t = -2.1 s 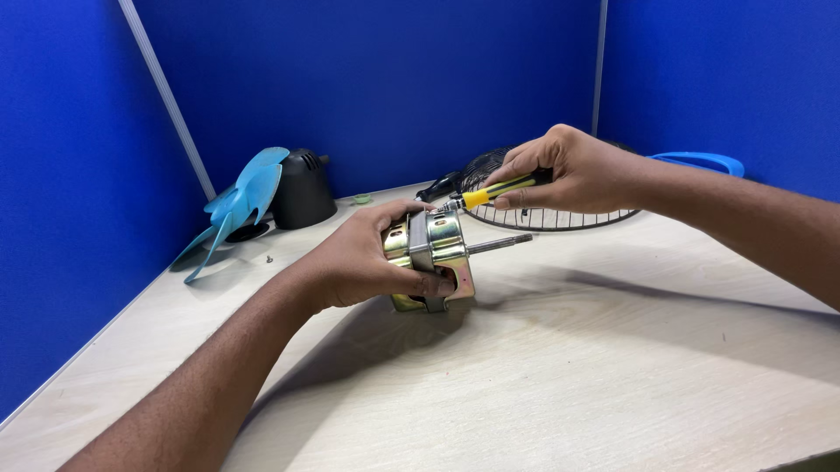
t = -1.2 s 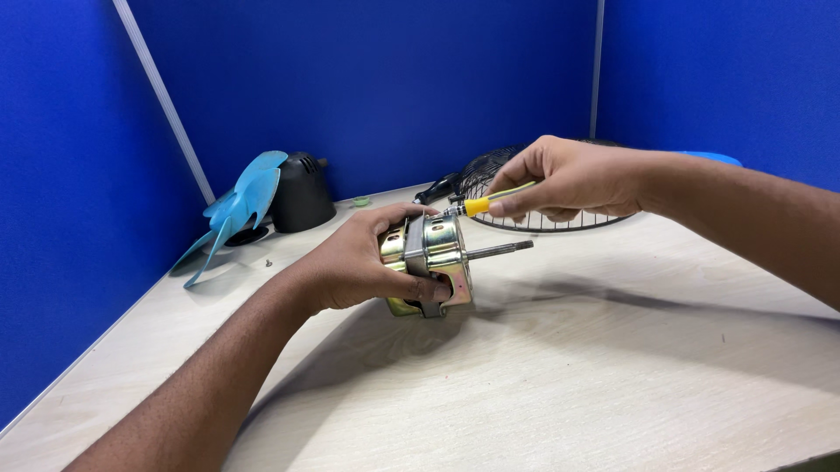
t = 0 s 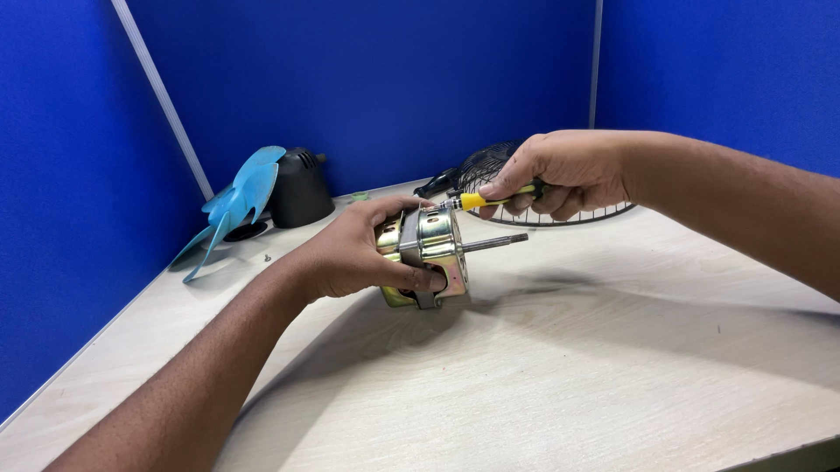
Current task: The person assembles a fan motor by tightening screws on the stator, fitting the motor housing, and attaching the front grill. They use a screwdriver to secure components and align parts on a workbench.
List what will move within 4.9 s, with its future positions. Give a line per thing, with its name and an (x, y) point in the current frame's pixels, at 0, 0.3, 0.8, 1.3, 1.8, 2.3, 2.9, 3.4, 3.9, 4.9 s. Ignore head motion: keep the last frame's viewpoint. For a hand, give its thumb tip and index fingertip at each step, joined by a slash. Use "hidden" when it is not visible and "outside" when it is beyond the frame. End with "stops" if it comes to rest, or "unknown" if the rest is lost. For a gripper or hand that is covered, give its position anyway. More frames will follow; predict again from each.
metal fan motor: (424, 256) (424, 256) (424, 258) (425, 254) (424, 253) (426, 257) (409, 247) (392, 246) stops
small yellow and black screwdriver: (491, 198) (491, 193) (490, 199) (490, 190) (489, 192) (490, 196) (495, 180) (486, 230) (487, 235) (491, 235)
large black-handled screwdriver: (428, 189) (428, 189) (428, 189) (428, 189) (428, 189) (428, 189) (428, 189) (428, 189) (428, 192) (455, 154)
left hand: (437, 287)/(432, 211) (441, 288)/(441, 220) (439, 290)/(438, 216) (439, 288)/(438, 219) (439, 286)/(436, 215) (439, 291)/(437, 214) (427, 277)/(416, 206) (330, 185)/(354, 211) (371, 232)/(376, 230) (346, 145)/(356, 154)
right hand: (478, 195)/(484, 218) (493, 209)/(483, 195) (484, 195)/(488, 213) (488, 204)/(475, 194) (490, 209)/(481, 199) (481, 193)/(494, 213) (494, 196)/(489, 187) (487, 244)/(487, 227) (483, 249)/(484, 232) (475, 188)/(476, 97)

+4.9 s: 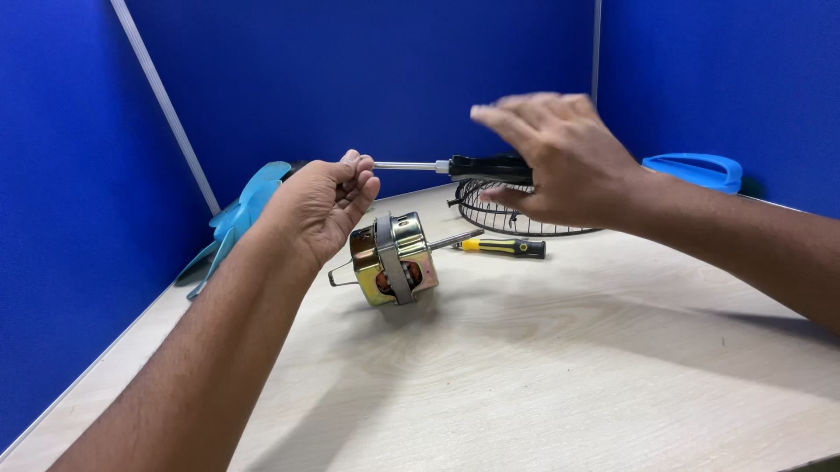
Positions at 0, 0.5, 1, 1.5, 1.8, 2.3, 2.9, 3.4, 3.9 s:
metal fan motor: (392, 258) (394, 253) (374, 232) (372, 231) (372, 232) (372, 232) (373, 231) (378, 234) (381, 230)
large black-handled screwdriver: (459, 168) (474, 185) (454, 207) (447, 209) (446, 209) (445, 205) (443, 209) (448, 220) (439, 229)
left hand: (352, 157)/(362, 166) (418, 280)/(394, 210) (374, 249)/(345, 202) (370, 249)/(342, 201) (371, 249)/(351, 201) (371, 249)/(353, 203) (373, 248)/(359, 197) (373, 251)/(365, 200) (406, 254)/(366, 200)
right hand: (480, 199)/(480, 110) (505, 193)/(495, 182) (495, 216)/(473, 189) (486, 227)/(469, 201) (485, 226)/(468, 201) (485, 220)/(467, 196) (483, 226)/(462, 202) (480, 223)/(467, 220) (456, 245)/(443, 230)

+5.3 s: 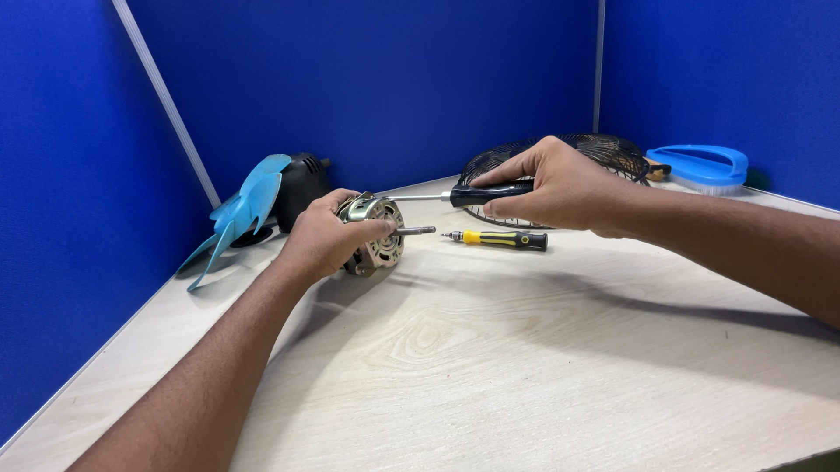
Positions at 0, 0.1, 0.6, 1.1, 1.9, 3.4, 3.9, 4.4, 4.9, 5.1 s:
right hand: (485, 214)/(474, 195) (486, 215)/(473, 195) (487, 215)/(469, 190) (475, 204)/(463, 204) (477, 218)/(473, 194) (465, 211)/(469, 222) (471, 211)/(471, 207) (488, 212)/(469, 189) (471, 211)/(464, 202) (475, 214)/(468, 196)

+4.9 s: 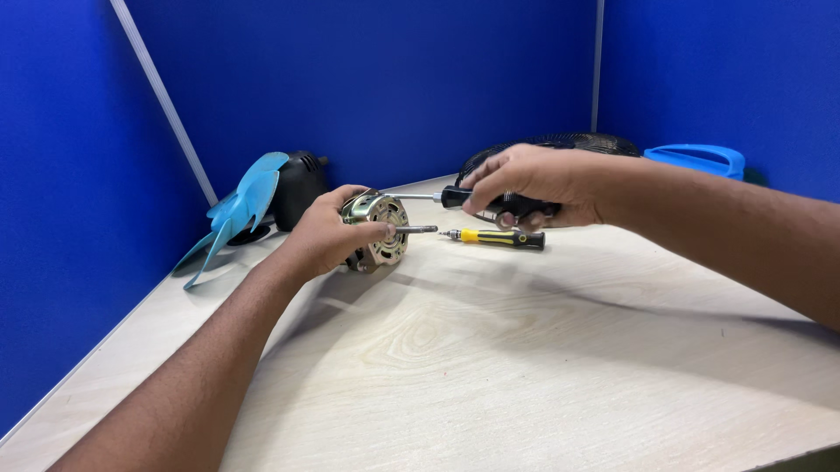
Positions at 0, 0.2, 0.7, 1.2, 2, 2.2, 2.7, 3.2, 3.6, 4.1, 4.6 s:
metal fan motor: (373, 231) (372, 229) (370, 230) (373, 224) (367, 237) (367, 238) (368, 239) (367, 239) (367, 238) (369, 237) (356, 244)
large black-handled screwdriver: (453, 197) (456, 191) (464, 197) (475, 174) (460, 208) (460, 207) (460, 205) (463, 199) (461, 203) (455, 198) (458, 189)
left hand: (388, 233)/(369, 196) (388, 233)/(371, 195) (382, 237)/(356, 212) (382, 225)/(338, 191) (386, 228)/(357, 208) (388, 227)/(360, 202) (387, 229)/(369, 206) (387, 230)/(367, 207) (386, 229)/(365, 206) (387, 227)/(365, 205) (327, 202)/(341, 214)
right hand: (471, 209)/(464, 201) (475, 213)/(468, 194) (481, 188)/(484, 203) (493, 171)/(490, 183) (490, 224)/(469, 202) (491, 222)/(470, 201) (492, 220)/(471, 197) (493, 213)/(472, 191) (490, 218)/(470, 195) (485, 212)/(440, 176) (498, 205)/(483, 177)

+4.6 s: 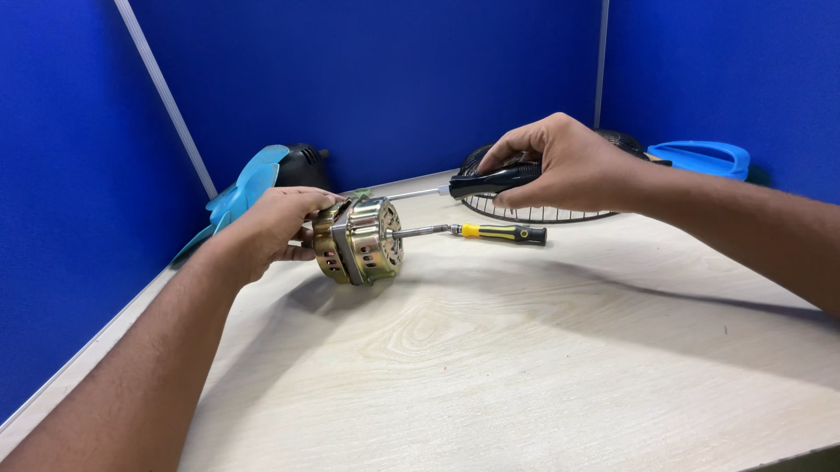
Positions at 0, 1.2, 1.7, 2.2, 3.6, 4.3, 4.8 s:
left hand: (330, 197)/(343, 209) (330, 205)/(329, 222) stops
right hand: (501, 203)/(487, 175) (518, 156)/(518, 183) (523, 152)/(513, 160) (521, 142)/(522, 159) (521, 151)/(532, 152) (515, 137)/(521, 179) (519, 142)/(530, 176)

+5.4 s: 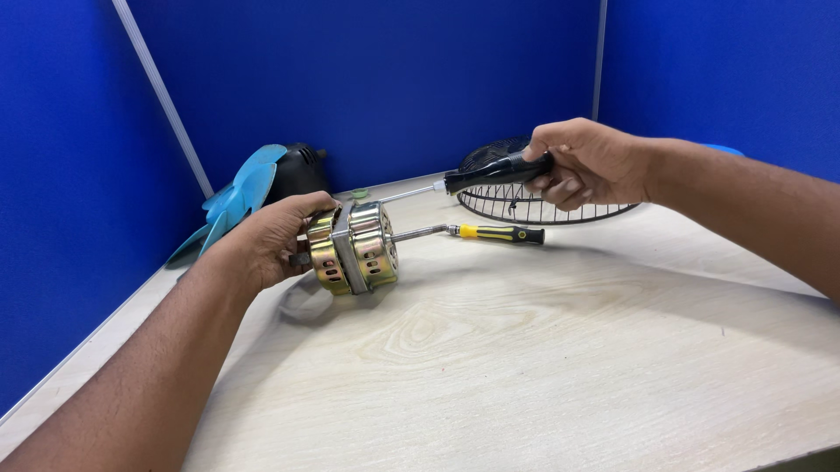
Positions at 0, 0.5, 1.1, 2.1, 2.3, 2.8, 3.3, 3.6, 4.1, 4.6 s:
metal fan motor: (353, 246) (352, 246) (354, 247) (352, 251) (354, 249) (350, 250) (371, 219) (378, 234) (373, 241) (375, 240)
large black-handled screwdriver: (457, 181) (456, 179) (458, 183) (454, 191) (456, 189) (453, 191) (466, 170) (475, 181) (482, 184) (484, 191)
left hand: (332, 202)/(333, 219) (332, 202)/(333, 218) (340, 195)/(334, 212) (387, 223)/(333, 227) (387, 236)/(331, 218) (386, 239)/(341, 216) (392, 256)/(361, 198) (409, 288)/(365, 200) (345, 233)/(344, 230) (349, 235)/(346, 228)
right hand: (531, 155)/(542, 173) (525, 129)/(521, 178) (520, 128)/(548, 187) (507, 177)/(503, 191) (505, 188)/(498, 185) (505, 196)/(493, 186) (516, 176)/(502, 163) (524, 188)/(513, 169) (550, 184)/(535, 148) (554, 180)/(544, 152)

